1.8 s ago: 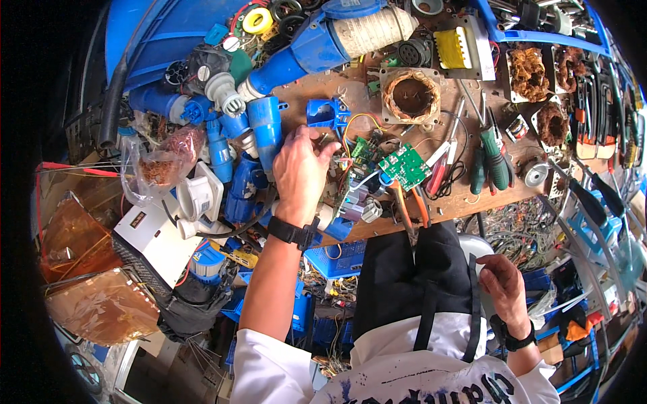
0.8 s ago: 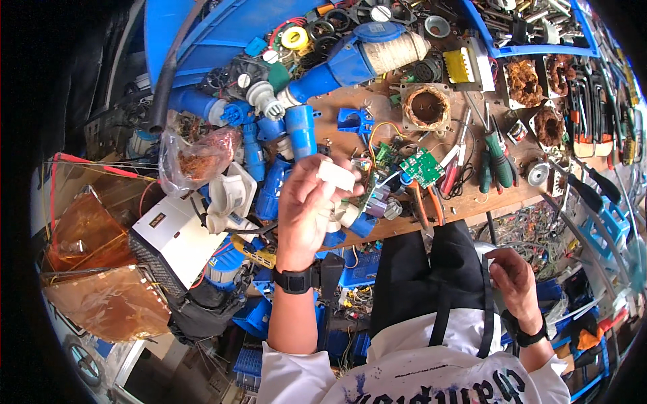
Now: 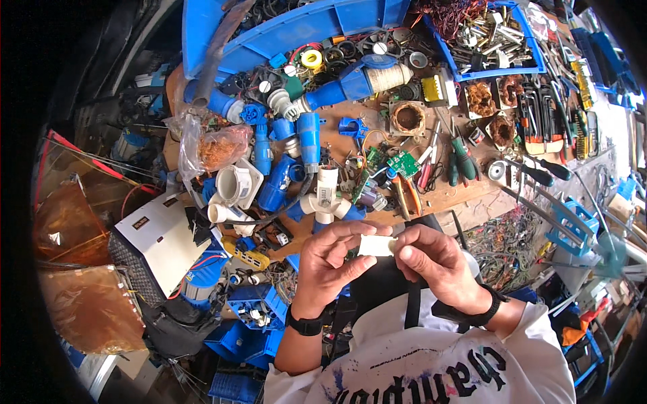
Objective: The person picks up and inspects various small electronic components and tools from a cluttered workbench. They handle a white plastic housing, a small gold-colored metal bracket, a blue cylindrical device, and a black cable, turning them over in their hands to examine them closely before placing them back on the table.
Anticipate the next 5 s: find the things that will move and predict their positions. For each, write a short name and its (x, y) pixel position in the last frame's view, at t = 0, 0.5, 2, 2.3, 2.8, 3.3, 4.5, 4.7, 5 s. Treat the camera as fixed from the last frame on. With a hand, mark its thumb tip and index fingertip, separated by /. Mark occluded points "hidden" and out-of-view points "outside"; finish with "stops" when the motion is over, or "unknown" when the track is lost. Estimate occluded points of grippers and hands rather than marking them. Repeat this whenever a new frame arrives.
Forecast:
small white rectangular component: (377, 245) (376, 264) hidden (471, 150) hidden hidden hidden hidden hidden
blue cylindrical connector with black cable: (309, 138) (309, 138) (309, 138) (309, 138) (309, 138) (309, 138) (313, 140) (309, 138) (307, 161)
gray threaded cable gland nut: (311, 168) (311, 168) (311, 168) (311, 168) (311, 168) (311, 168) (316, 170) (312, 167) (295, 180)
left hand: (374, 262)/(371, 229) (364, 274)/(362, 262) (424, 182)/(426, 186) (452, 132)/(456, 125) (337, 211)/(333, 205) (332, 206)/(316, 188) (309, 201)/(301, 190) (304, 199)/(298, 194) (281, 209)/(277, 205)
right hand: (404, 252)/(394, 252) (394, 267)/(398, 266) (485, 245)/(480, 236) (509, 248)/(504, 243) (498, 239)/(492, 235) (455, 245)/(450, 245) (440, 269)/(435, 266) stops

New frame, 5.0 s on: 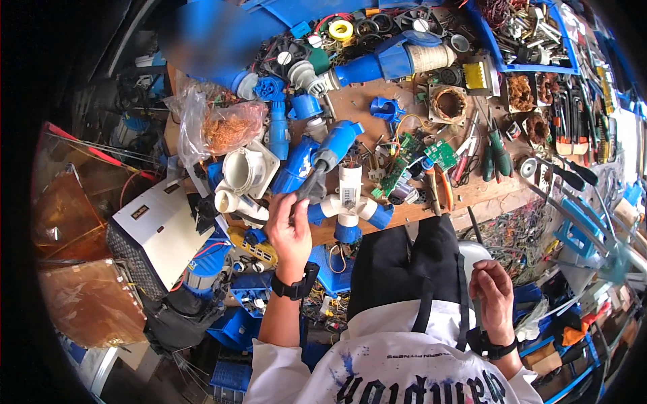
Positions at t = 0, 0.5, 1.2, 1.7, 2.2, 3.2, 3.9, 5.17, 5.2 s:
blue cylindrical connector with black cable: (338, 144) (285, 176) (481, 354) outside (540, 399) hidden hidden outside outside
gray threaded cable gland nut: (322, 167) (260, 221) outside outside outside hidden hidden hidden hidden
left hand: (303, 201)/(297, 195) (243, 270)/(238, 262) (315, 344)/(313, 347) (348, 353)/(361, 369) (339, 385)/outside unknown
right hand: (482, 272)/(476, 268) (462, 278)/(451, 272) outside outside unknown

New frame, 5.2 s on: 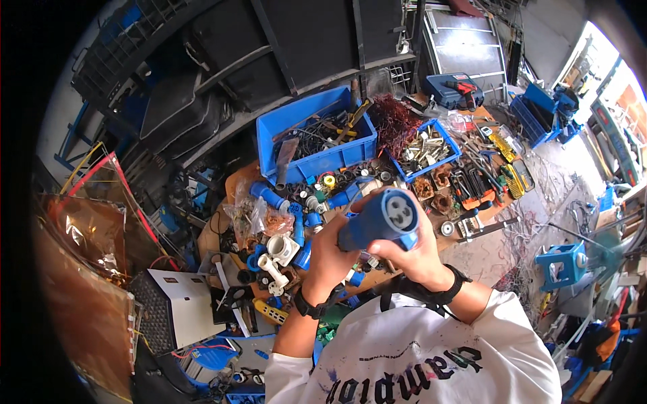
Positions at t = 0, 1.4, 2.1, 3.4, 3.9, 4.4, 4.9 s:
blue cylindrical connector with black cable: (379, 221) (343, 259) (416, 234) (460, 236) (449, 229) (456, 246) (447, 233)
gray threaded cable gland nut: hidden (353, 219) (435, 204) hidden (461, 205) hidden hidden
left hand: (364, 238)/(355, 225) (346, 254)/(352, 225) (421, 243)/(399, 227) (460, 239)/(444, 221) (457, 242)/(436, 221) (465, 251)/(454, 238) (452, 241)/(433, 223)
right hand: (367, 251)/(374, 197) (372, 203)/(365, 192) (422, 168)/(419, 170) (479, 170)/(470, 193) (455, 157)/(440, 173) (454, 181)/(444, 188) (438, 174)/(437, 180)

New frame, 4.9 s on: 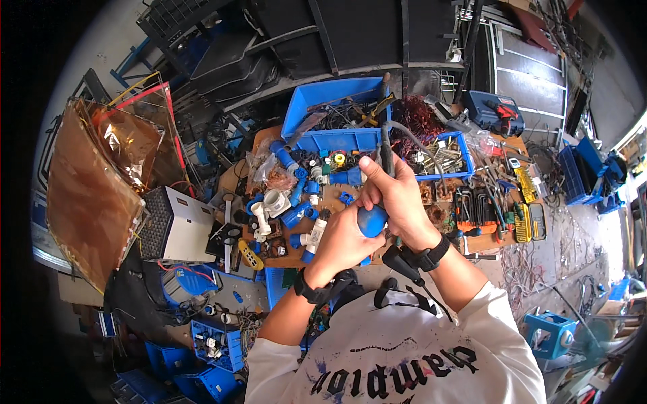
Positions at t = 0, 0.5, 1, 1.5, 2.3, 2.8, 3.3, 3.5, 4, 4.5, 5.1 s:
blue cylindrical connector with black cable: (371, 221) (366, 226) (365, 217) (370, 232) (335, 211) (290, 225) (282, 223) (275, 226) (294, 213) stops
gray threaded cable gland nut: hidden hidden hidden hidden (348, 195) hidden hidden hidden hidden (305, 190) (302, 194)
left hand: (383, 235)/(371, 211) (381, 235)/(367, 208) (367, 237)/(328, 204) (372, 253)/(372, 232) (344, 225)/(326, 198) (300, 252)/(311, 233) (293, 248)/(300, 226) (278, 249)/(297, 234) (302, 236)/(300, 217) (301, 229)/(293, 210) (300, 238)/(299, 222)
right hand: (362, 158)/(368, 166) (370, 154)/(368, 168) (398, 140)/(397, 162) (389, 160)/(390, 171) (343, 149)/(349, 162) (295, 157)/(292, 171) (273, 170)/(284, 176) (275, 168)/(280, 174) (288, 168)/(294, 172) (296, 168)/(302, 172) (296, 173)/(299, 181)

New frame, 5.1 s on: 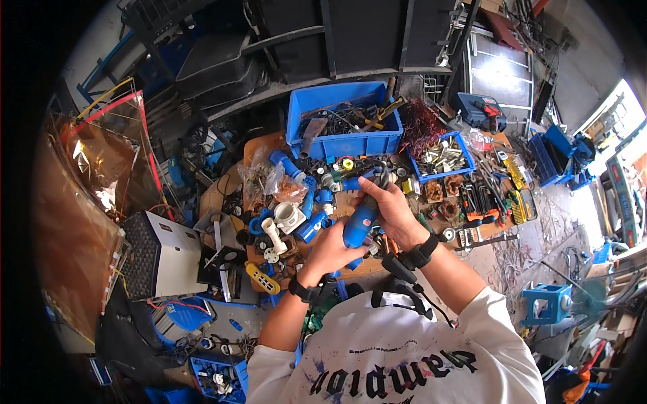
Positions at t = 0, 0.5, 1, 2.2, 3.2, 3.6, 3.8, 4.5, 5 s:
left hand: (366, 249)/(358, 231) (363, 257)/(367, 242) (373, 252)/(364, 230) (367, 246)/(358, 227) (368, 249)/(362, 223) (366, 251)/(361, 226) (368, 252)/(362, 227) (368, 242)/(358, 214) (370, 247)/(365, 223)
right hand: (362, 178)/(363, 186) (370, 178)/(370, 184) (356, 182)/(363, 180) (355, 195)/(361, 183) (372, 189)/(366, 175) (373, 196)/(368, 179) (370, 198)/(363, 179) (368, 180)/(369, 180) (369, 173)/(372, 174)

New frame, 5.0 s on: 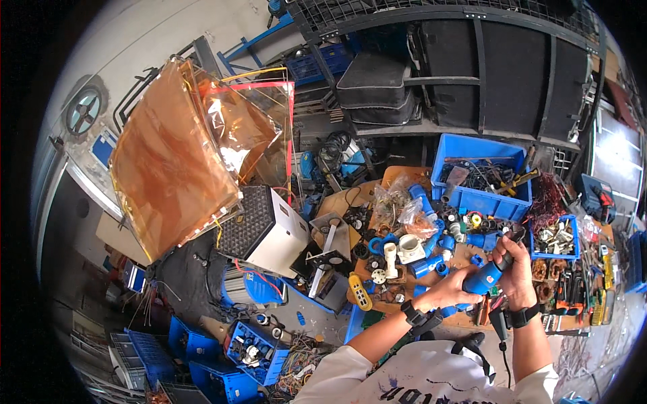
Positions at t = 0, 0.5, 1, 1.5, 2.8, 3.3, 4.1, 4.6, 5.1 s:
blue cylindrical connector with black cable: (482, 280) (479, 271) (474, 273) (465, 279) (349, 253) (335, 260) (382, 272) (505, 263) (525, 271)
gray threaded cable gland nut: (502, 263) (510, 253) (515, 251) (521, 260) (561, 230) (529, 261) hidden hidden hidden
left hand: (482, 299)/(484, 277) (478, 285)/(476, 256) (473, 285)/(469, 256) (472, 292)/(458, 264) (350, 260)/(339, 245) (340, 265)/(327, 250) (392, 283)/(368, 261) (478, 275)/(485, 258) (498, 284)/(504, 256)
right hand: (506, 236)/(507, 237) (518, 230)/(517, 225) (509, 257)/(513, 234) (515, 270)/(524, 233) (568, 229)/(566, 224) (533, 255)/(529, 254) (522, 252)/(515, 250) (556, 212)/(543, 219) (570, 210)/(566, 232)

